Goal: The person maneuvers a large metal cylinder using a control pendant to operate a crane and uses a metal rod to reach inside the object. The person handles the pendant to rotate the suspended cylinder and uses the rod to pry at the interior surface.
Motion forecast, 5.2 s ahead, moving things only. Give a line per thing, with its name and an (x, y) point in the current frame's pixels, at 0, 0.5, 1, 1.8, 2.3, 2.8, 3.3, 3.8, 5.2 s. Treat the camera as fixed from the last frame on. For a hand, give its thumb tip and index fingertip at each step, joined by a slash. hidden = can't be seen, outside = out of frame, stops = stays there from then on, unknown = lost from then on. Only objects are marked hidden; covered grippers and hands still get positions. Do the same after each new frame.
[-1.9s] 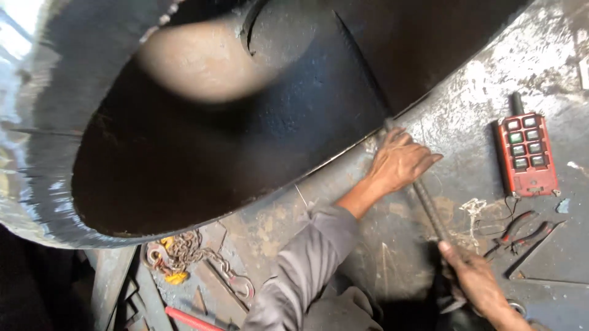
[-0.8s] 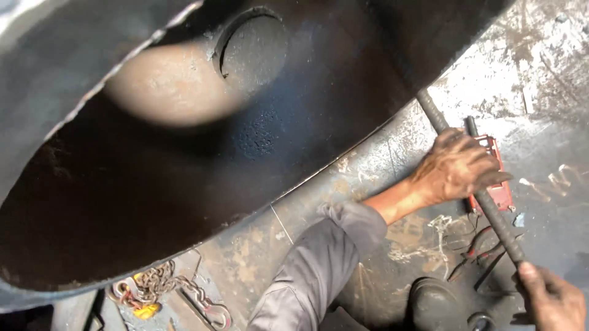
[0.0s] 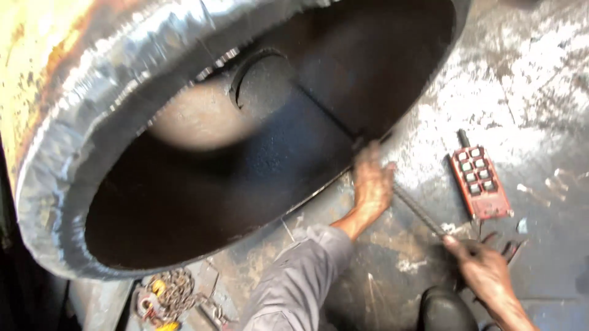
long ribbed steel pry rod: (398, 190) (452, 155) (506, 146) (427, 208) (432, 224) (440, 252) (451, 251) (451, 247) (357, 248)
left hand: (397, 162)/(379, 140) (438, 114)/(401, 107) (492, 155)/(480, 156) (457, 219)/(450, 214) (474, 243)/(455, 233) (482, 273)/(467, 260) (500, 279)/(472, 261) (496, 282)/(487, 263) (365, 243)/(360, 238)
right hand: (450, 242)/(455, 250) (493, 220)/(500, 227) (579, 268)/(577, 275) (535, 321)/(545, 329) outside outside outside outside (420, 309)/(425, 305)

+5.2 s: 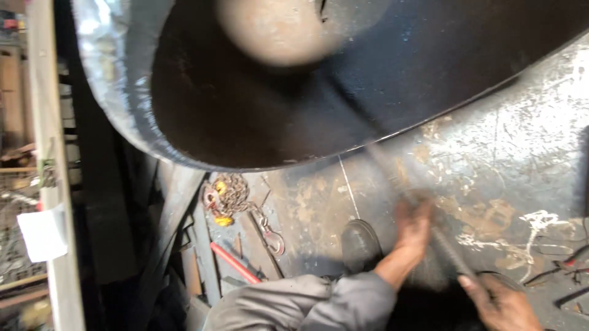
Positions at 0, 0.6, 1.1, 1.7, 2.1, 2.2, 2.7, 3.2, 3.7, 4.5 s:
long ribbed steel pry rod: (416, 204) (372, 207) (344, 202) (324, 199) (342, 212) (337, 218) (330, 211) (327, 204) (317, 205) (299, 160)
left hand: (428, 202)/(424, 195) (377, 197)/(373, 194) (363, 196)/(358, 190) (346, 195)/(340, 195) (367, 225)/(364, 226) (363, 225)/(361, 230) (360, 219)/(357, 223) (354, 214)/(350, 221) (327, 200)/(325, 204) (296, 144)/(306, 155)
right hand: (466, 283)/(474, 281) (415, 273)/(420, 281) (406, 266)/(414, 274) (389, 267)/(385, 269) (408, 275)/(413, 282) (405, 277)/(405, 278) (389, 270)/(401, 284) (383, 264)/(395, 279) (365, 259)/(365, 277) (316, 194)/(314, 223)

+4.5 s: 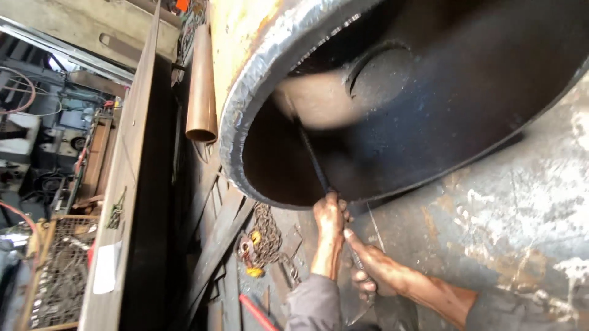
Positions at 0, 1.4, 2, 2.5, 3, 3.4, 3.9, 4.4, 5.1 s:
long ribbed steel pry rod: (333, 202) (316, 180) (311, 164) (321, 165) (341, 198) (339, 203) (378, 232) (357, 257) (363, 289)
left hand: (331, 190)/(339, 199) (308, 159)/(318, 169) (299, 141)/(312, 152) (307, 143)/(313, 148) (338, 195)/(352, 200) (335, 199)/(352, 208) (367, 224)/(384, 234) (352, 257)/(374, 269) (361, 292)/(385, 311)
right hand: (347, 230)/(346, 260) (327, 190)/(326, 211) (323, 183)/(320, 197) (334, 178)/(335, 201) (371, 239)/(374, 260) (368, 247)/(374, 274) (402, 278)/(406, 294) outside outside

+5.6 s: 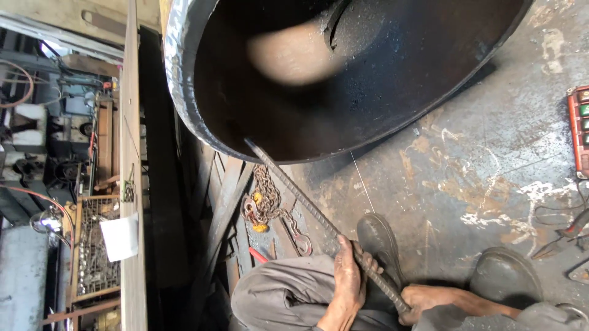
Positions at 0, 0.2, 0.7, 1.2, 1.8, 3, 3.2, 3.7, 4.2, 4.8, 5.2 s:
long ribbed steel pry rod: (335, 234) (323, 214) (326, 209) (449, 121) outside (481, 154) (452, 166) (409, 170) (377, 149) (357, 129) (361, 144)
left hand: (339, 234)/(357, 251) (330, 224)/(350, 238) (343, 229)/(361, 244) (441, 175)/(444, 196) outside (472, 134)/(486, 149) (450, 142)/(462, 154) (409, 154)/(415, 163) (382, 152)/(397, 162) (357, 141)/(371, 150) (365, 159)/(377, 168)
right hand: (394, 311)/(411, 311) (391, 303)/(405, 306) (390, 291)/(397, 291) (424, 259)/(426, 258) outside (503, 210)/(502, 229) (483, 208)/(481, 228) (433, 210)/(430, 230) (391, 172)/(394, 180) (361, 161)/(363, 163) (366, 181)/(365, 178)

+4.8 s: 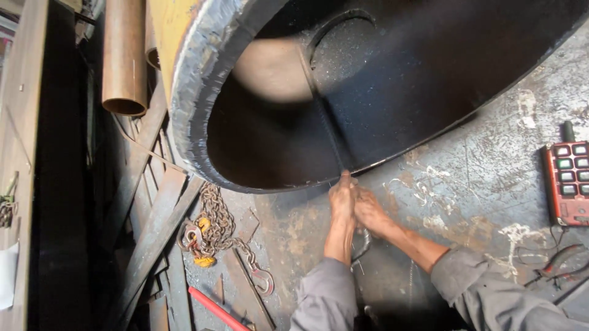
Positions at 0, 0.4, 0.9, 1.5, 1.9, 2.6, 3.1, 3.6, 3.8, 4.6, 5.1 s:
long ribbed steel pry rod: (341, 162) (344, 178) (347, 170) (345, 191) (345, 147) (346, 150) (353, 164) (387, 200) (399, 204) (364, 164) (385, 183)
left hand: (341, 176)/(354, 185) (349, 195)/(361, 205) (348, 182)/(355, 199) (349, 205)/(361, 217) (347, 157)/(359, 166) (348, 144)/(365, 151) (362, 172)/(378, 181) (386, 195)/(405, 208) (392, 196)/(409, 208) (345, 132)/(357, 144) (363, 153)/(378, 168)
right hand: (345, 197)/(344, 198) (350, 219)/(346, 214) (349, 206)/(348, 202) (360, 227)/(353, 225) (357, 176)/(353, 180) (360, 173)/(357, 168) (368, 195)/(370, 182) (424, 262)/(429, 248) (443, 275)/(441, 250) (381, 196)/(381, 181) (442, 254)/(437, 242)

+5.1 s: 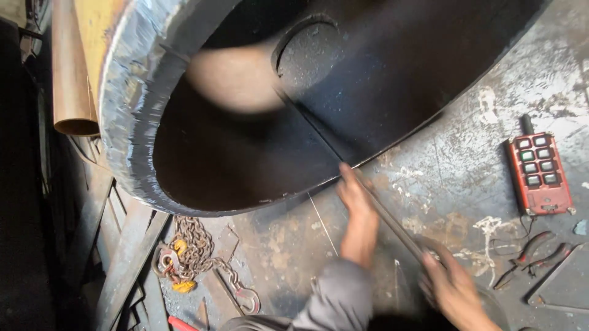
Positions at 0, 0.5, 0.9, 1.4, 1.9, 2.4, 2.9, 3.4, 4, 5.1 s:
long ribbed steel pry rod: (364, 191) (405, 213) (406, 191) (431, 203) (464, 202) (451, 200) (434, 168) (430, 166) (453, 203) (449, 214)
left hand: (340, 162)/(356, 175) (389, 193)/(407, 208) (377, 158)/(397, 171) (406, 171)/(426, 184) (440, 164)/(467, 181) (426, 160)/(457, 171) (418, 141)/(441, 150) (409, 135)/(434, 143) (425, 162)/(451, 172) (428, 185)/(444, 189)
right hand: (427, 259)/(421, 246) (463, 294)/(475, 277) (461, 265)/(469, 250) (484, 294)/(497, 273) (519, 291)/(539, 263) (508, 295)/(522, 273) (482, 261)/(496, 237) (477, 252)/(491, 225) (516, 295)/(528, 273) (514, 311)/(525, 298)

